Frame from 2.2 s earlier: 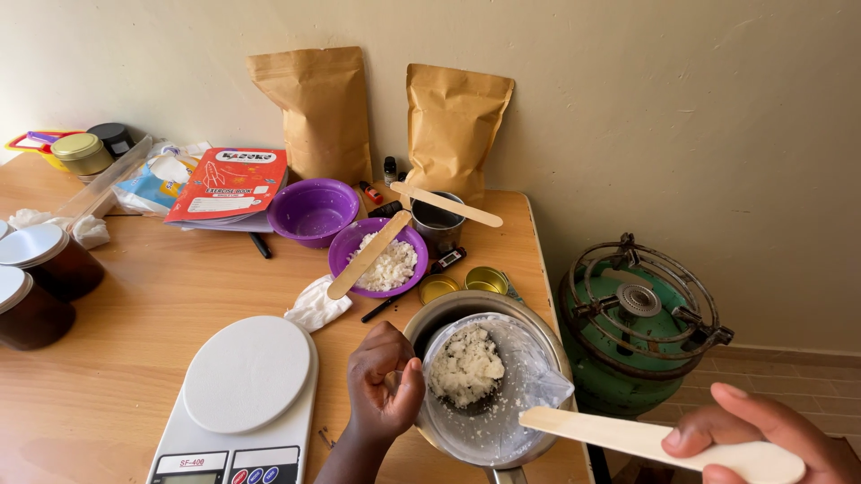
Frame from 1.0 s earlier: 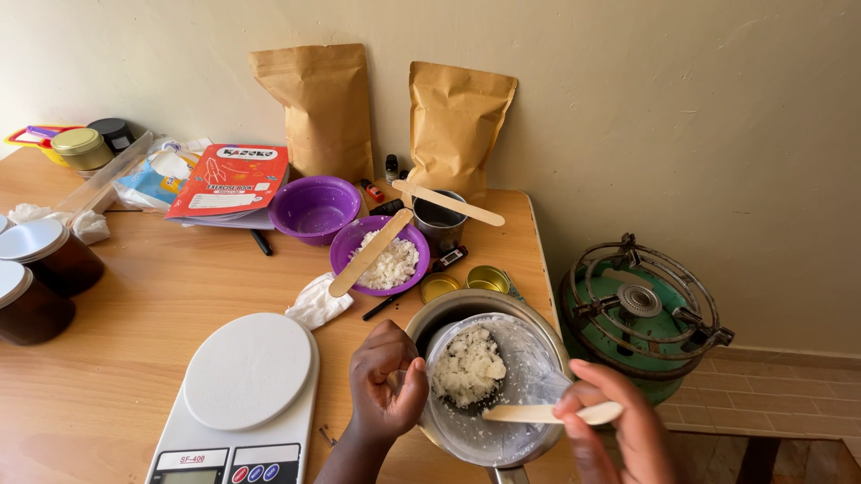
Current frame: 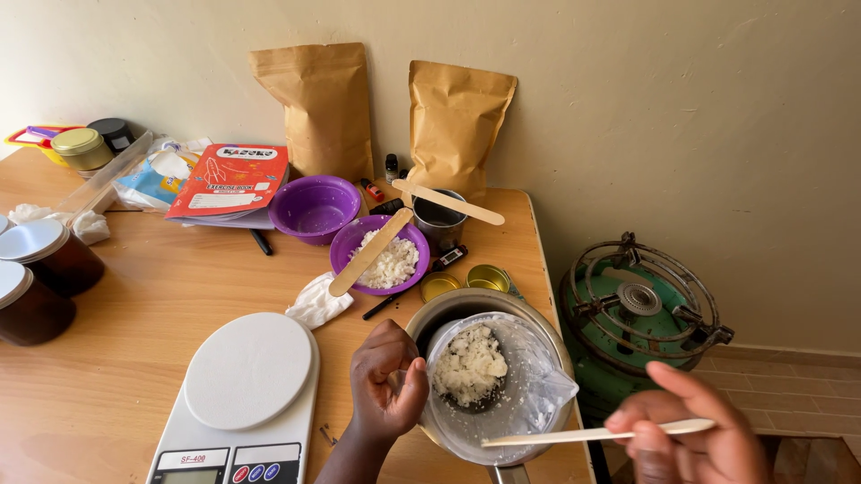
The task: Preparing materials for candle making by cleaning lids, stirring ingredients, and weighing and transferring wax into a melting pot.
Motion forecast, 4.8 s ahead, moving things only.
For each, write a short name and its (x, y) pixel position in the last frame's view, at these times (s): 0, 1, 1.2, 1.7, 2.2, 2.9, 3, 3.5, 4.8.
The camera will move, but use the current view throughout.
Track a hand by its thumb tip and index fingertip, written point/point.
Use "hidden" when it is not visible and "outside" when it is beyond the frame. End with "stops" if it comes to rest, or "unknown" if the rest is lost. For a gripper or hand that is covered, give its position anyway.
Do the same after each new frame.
wooden stirring stick: (597, 434) (601, 434) (576, 414) (535, 402) (539, 397) (514, 401) (524, 402) (508, 389) (520, 374)
right hand: (639, 428)/(653, 365) (610, 461)/(619, 351) (592, 442)/(603, 341) (535, 428)/(530, 345) (551, 404)/(553, 329) (546, 406)/(539, 382) (570, 411)/(557, 384) (552, 404)/(534, 383) (547, 410)/(534, 400)

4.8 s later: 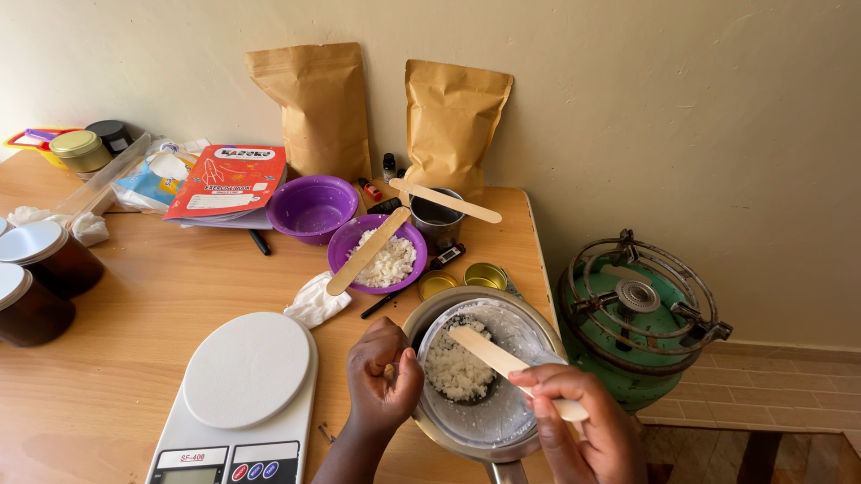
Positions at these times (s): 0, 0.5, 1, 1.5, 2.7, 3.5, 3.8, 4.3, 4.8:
wooden stirring stick: (515, 370) (491, 381) (516, 391) (530, 412) (531, 397) (515, 381) (529, 390) (515, 406) (511, 394)
right hand: (542, 405)/(529, 396) (512, 415)/(505, 407) (540, 423)/(539, 410) (556, 417)/(547, 416) (550, 395)/(543, 371) (539, 394)/(529, 381) (558, 405)/(553, 388) (528, 407)/(519, 401) (528, 404)/(524, 405)

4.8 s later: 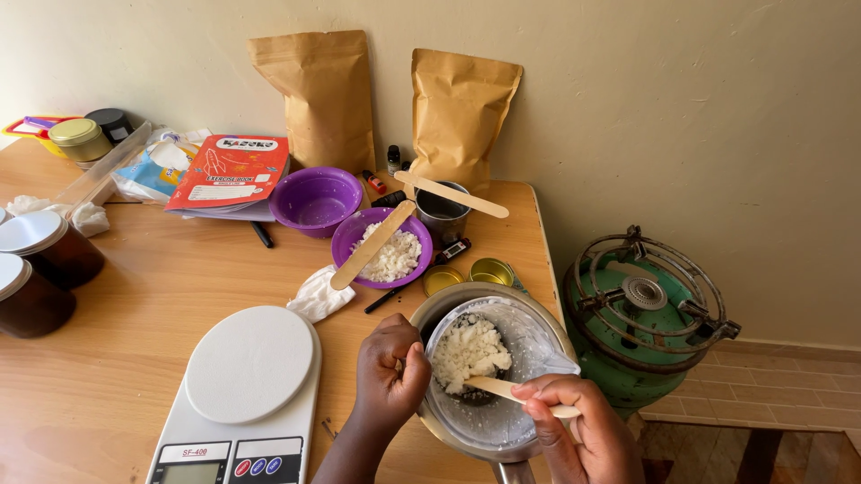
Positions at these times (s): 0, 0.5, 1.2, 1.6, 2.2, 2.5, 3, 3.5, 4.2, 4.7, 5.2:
wooden stirring stick: (521, 394) (529, 372) (514, 391) (543, 367) (502, 375) (496, 386) (514, 393) (529, 423) (498, 409) (506, 388) (540, 378)
clear plastic measuring jug with wax: (494, 371) (493, 371) (490, 365) (493, 374) (497, 379) (499, 379) (500, 382) (498, 378) (496, 368) (495, 368) (482, 350)
right hand: (539, 404)/(535, 404) (554, 402)/(549, 394) (532, 410)/(534, 392) (563, 398)/(558, 380) (519, 411)/(506, 394) (513, 421)/(503, 397) (534, 423)/(533, 400) (560, 441)/(536, 413) (528, 427)/(492, 400) (517, 410)/(507, 382) (577, 400)/(560, 373)

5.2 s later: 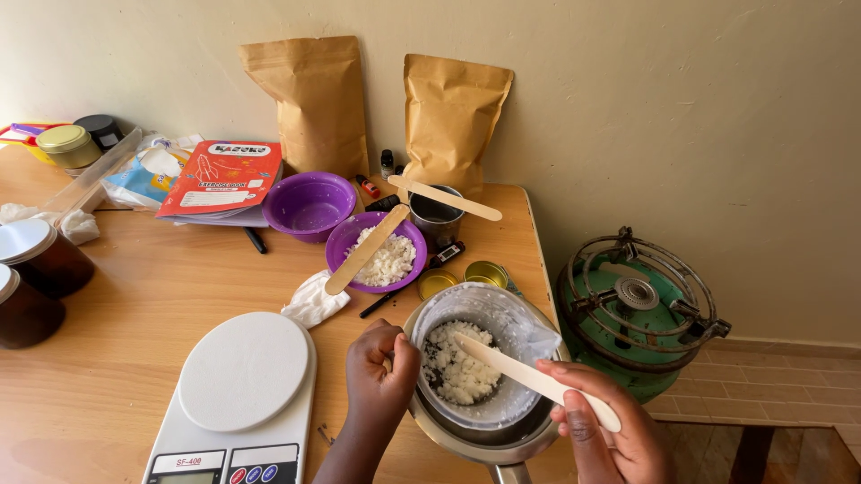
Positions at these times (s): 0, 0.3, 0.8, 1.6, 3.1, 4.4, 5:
wooden stirring stick: (535, 380) (535, 372) (526, 374) (516, 367) (531, 389) (506, 402) (487, 417)
clear plastic measuring jug with wax: (478, 354) (468, 340) (468, 339) (468, 343) (477, 353) (487, 376) (488, 376)
left hand: (405, 341)/(391, 373) (396, 334)/(377, 364) (397, 332)/(378, 361) (394, 325)/(389, 360) (421, 336)/(427, 323) (428, 352)/(438, 336) (428, 353)/(438, 336)
right hand: (572, 401)/(555, 375) (576, 403)/(557, 379) (568, 404)/(550, 383) (558, 412)/(531, 390) (569, 415)/(542, 393) (534, 411)/(511, 390) (510, 452)/(492, 423)

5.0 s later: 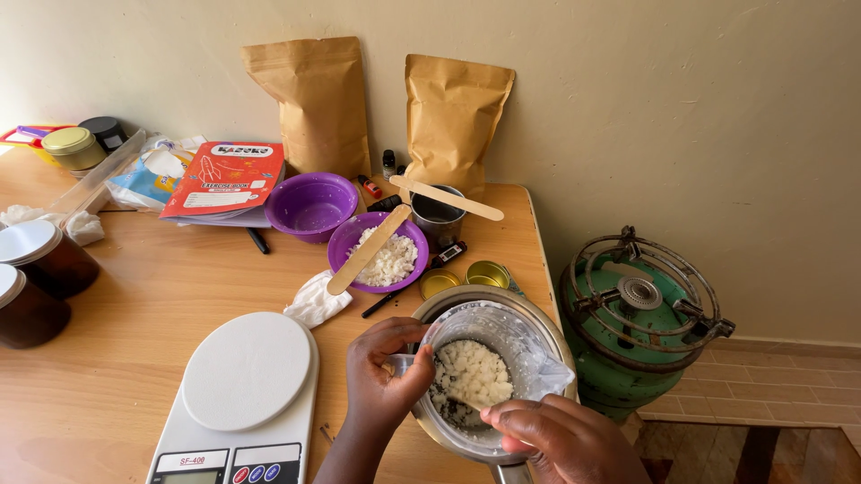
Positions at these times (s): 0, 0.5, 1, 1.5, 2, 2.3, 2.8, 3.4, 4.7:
wooden stirring stick: (487, 415) (517, 378) (498, 398) (549, 408) (520, 413) (513, 413) (520, 385) (505, 404) (522, 411)
right hand: (510, 450)/(492, 421) (545, 398)/(525, 380) (512, 414)/(503, 410) (565, 409)/(558, 414) (522, 420)/(536, 426) (515, 421)/(527, 426) (539, 406)/(539, 400) (515, 421)/(514, 416) (535, 419)/(535, 406)

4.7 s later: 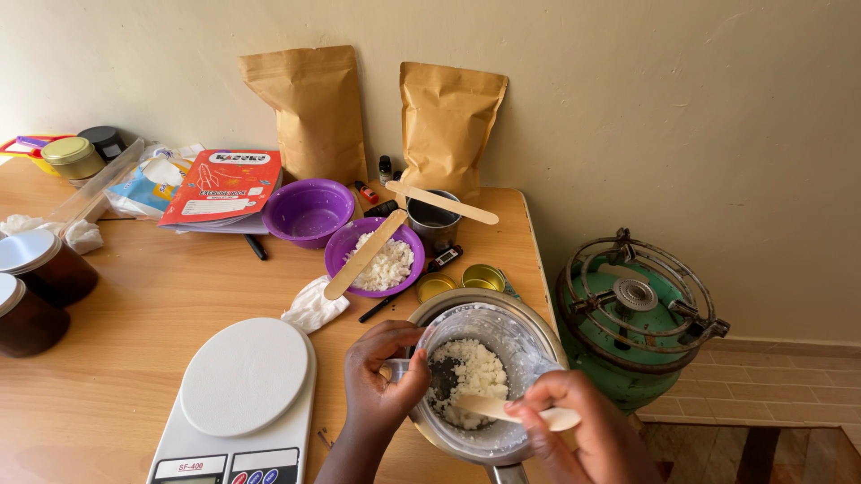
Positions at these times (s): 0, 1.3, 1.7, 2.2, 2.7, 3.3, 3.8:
wooden stirring stick: (515, 411) (518, 403) (509, 386) (516, 374) (496, 382) (536, 402) (499, 424)
right hand: (528, 419)/(528, 406) (521, 404)/(515, 395) (532, 400)/(523, 395) (536, 391)/(530, 387) (506, 399)/(508, 397) (560, 404)/(551, 378) (498, 436)/(476, 414)

